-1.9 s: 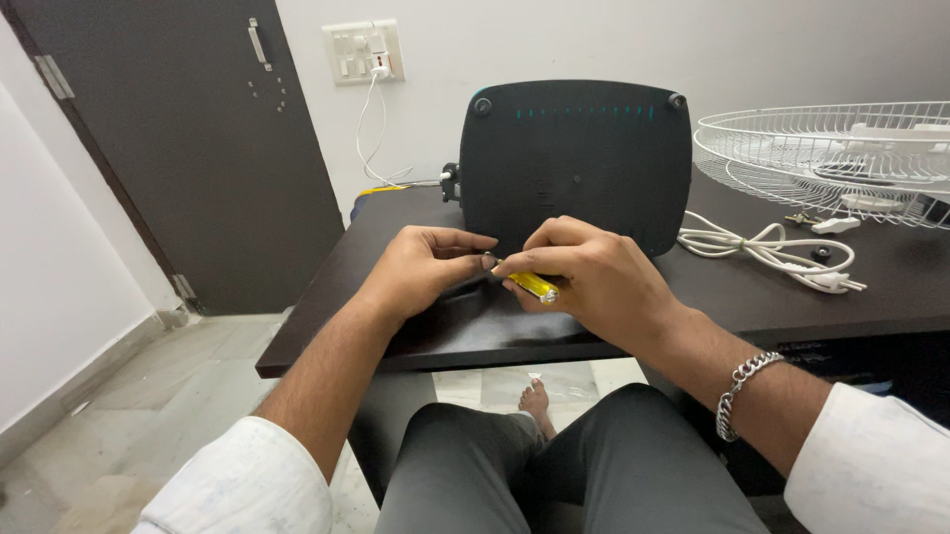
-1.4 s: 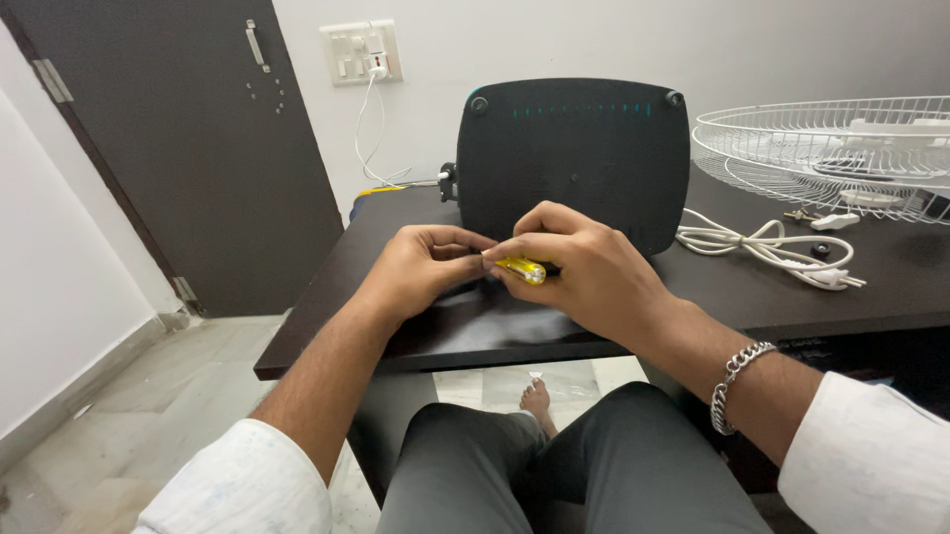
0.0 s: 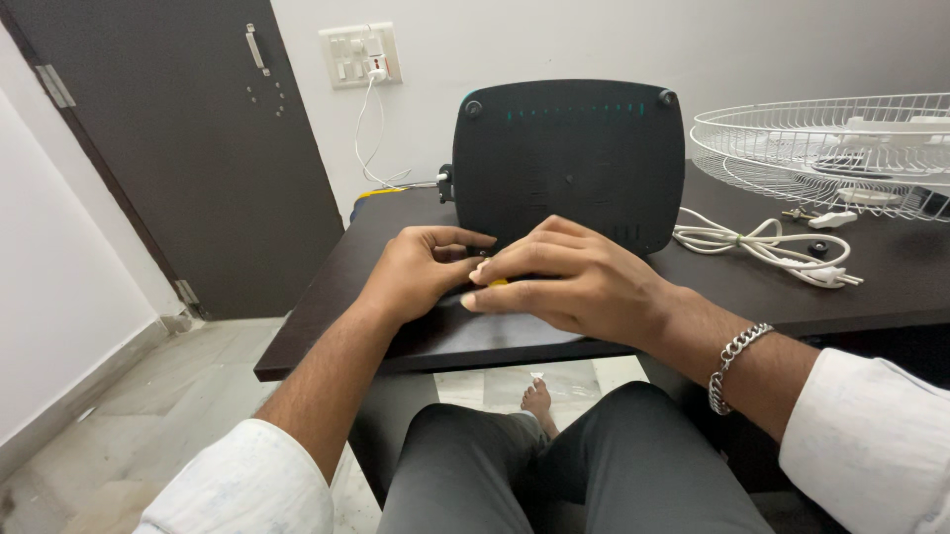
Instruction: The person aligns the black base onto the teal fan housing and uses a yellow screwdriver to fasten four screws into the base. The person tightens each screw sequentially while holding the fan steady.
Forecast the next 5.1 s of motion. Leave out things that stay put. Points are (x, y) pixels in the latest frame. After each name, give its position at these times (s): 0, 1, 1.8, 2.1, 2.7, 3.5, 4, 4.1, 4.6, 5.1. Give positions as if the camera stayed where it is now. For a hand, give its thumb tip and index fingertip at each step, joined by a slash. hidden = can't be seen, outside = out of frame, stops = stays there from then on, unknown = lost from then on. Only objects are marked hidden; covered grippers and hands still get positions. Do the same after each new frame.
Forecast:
right hand: (499, 303)/(466, 302) (501, 303)/(467, 302) (496, 308)/(462, 310) (495, 305)/(462, 290) (497, 303)/(463, 288) (499, 304)/(460, 283) (497, 298)/(468, 310) (494, 301)/(467, 306) (494, 297)/(479, 287) (494, 298)/(454, 282)

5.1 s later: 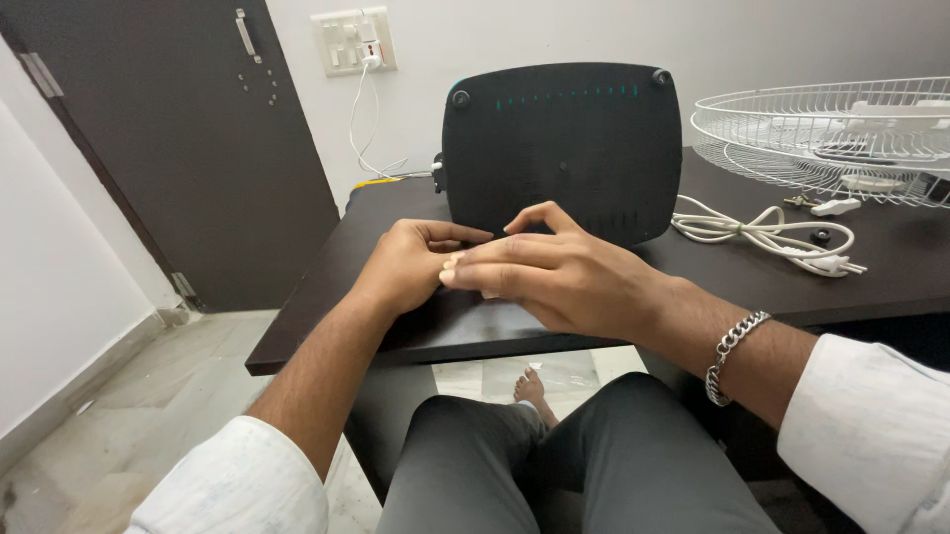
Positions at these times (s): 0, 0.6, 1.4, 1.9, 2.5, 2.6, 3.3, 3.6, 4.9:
right hand: (494, 290)/(453, 275) (494, 276)/(458, 258) (496, 288)/(452, 265) (498, 278)/(470, 278) (499, 287)/(465, 256) (500, 284)/(457, 258) (508, 279)/(467, 286) (491, 296)/(487, 269) (495, 288)/(466, 253)

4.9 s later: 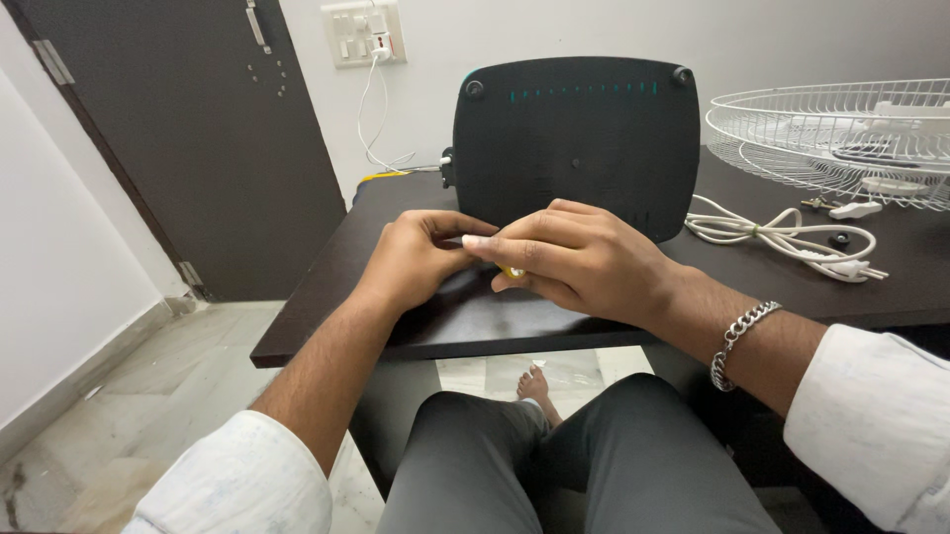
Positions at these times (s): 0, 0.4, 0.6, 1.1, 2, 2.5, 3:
yellow screwdriver: (509, 268) (503, 275) (495, 279) (485, 283) (486, 280) (487, 279) (591, 216)
left hand: (485, 256)/(490, 232) (485, 260)/(491, 236) (482, 259)/(492, 234) (482, 254)/(492, 236) (484, 257)/(490, 240) (479, 264)/(486, 240) (459, 262)/(476, 223)
right hand: (502, 285)/(474, 249) (508, 280)/(479, 270) (515, 283)/(476, 287) (513, 305)/(467, 302) (509, 286)/(461, 296) (486, 292)/(477, 276) (562, 228)/(557, 220)

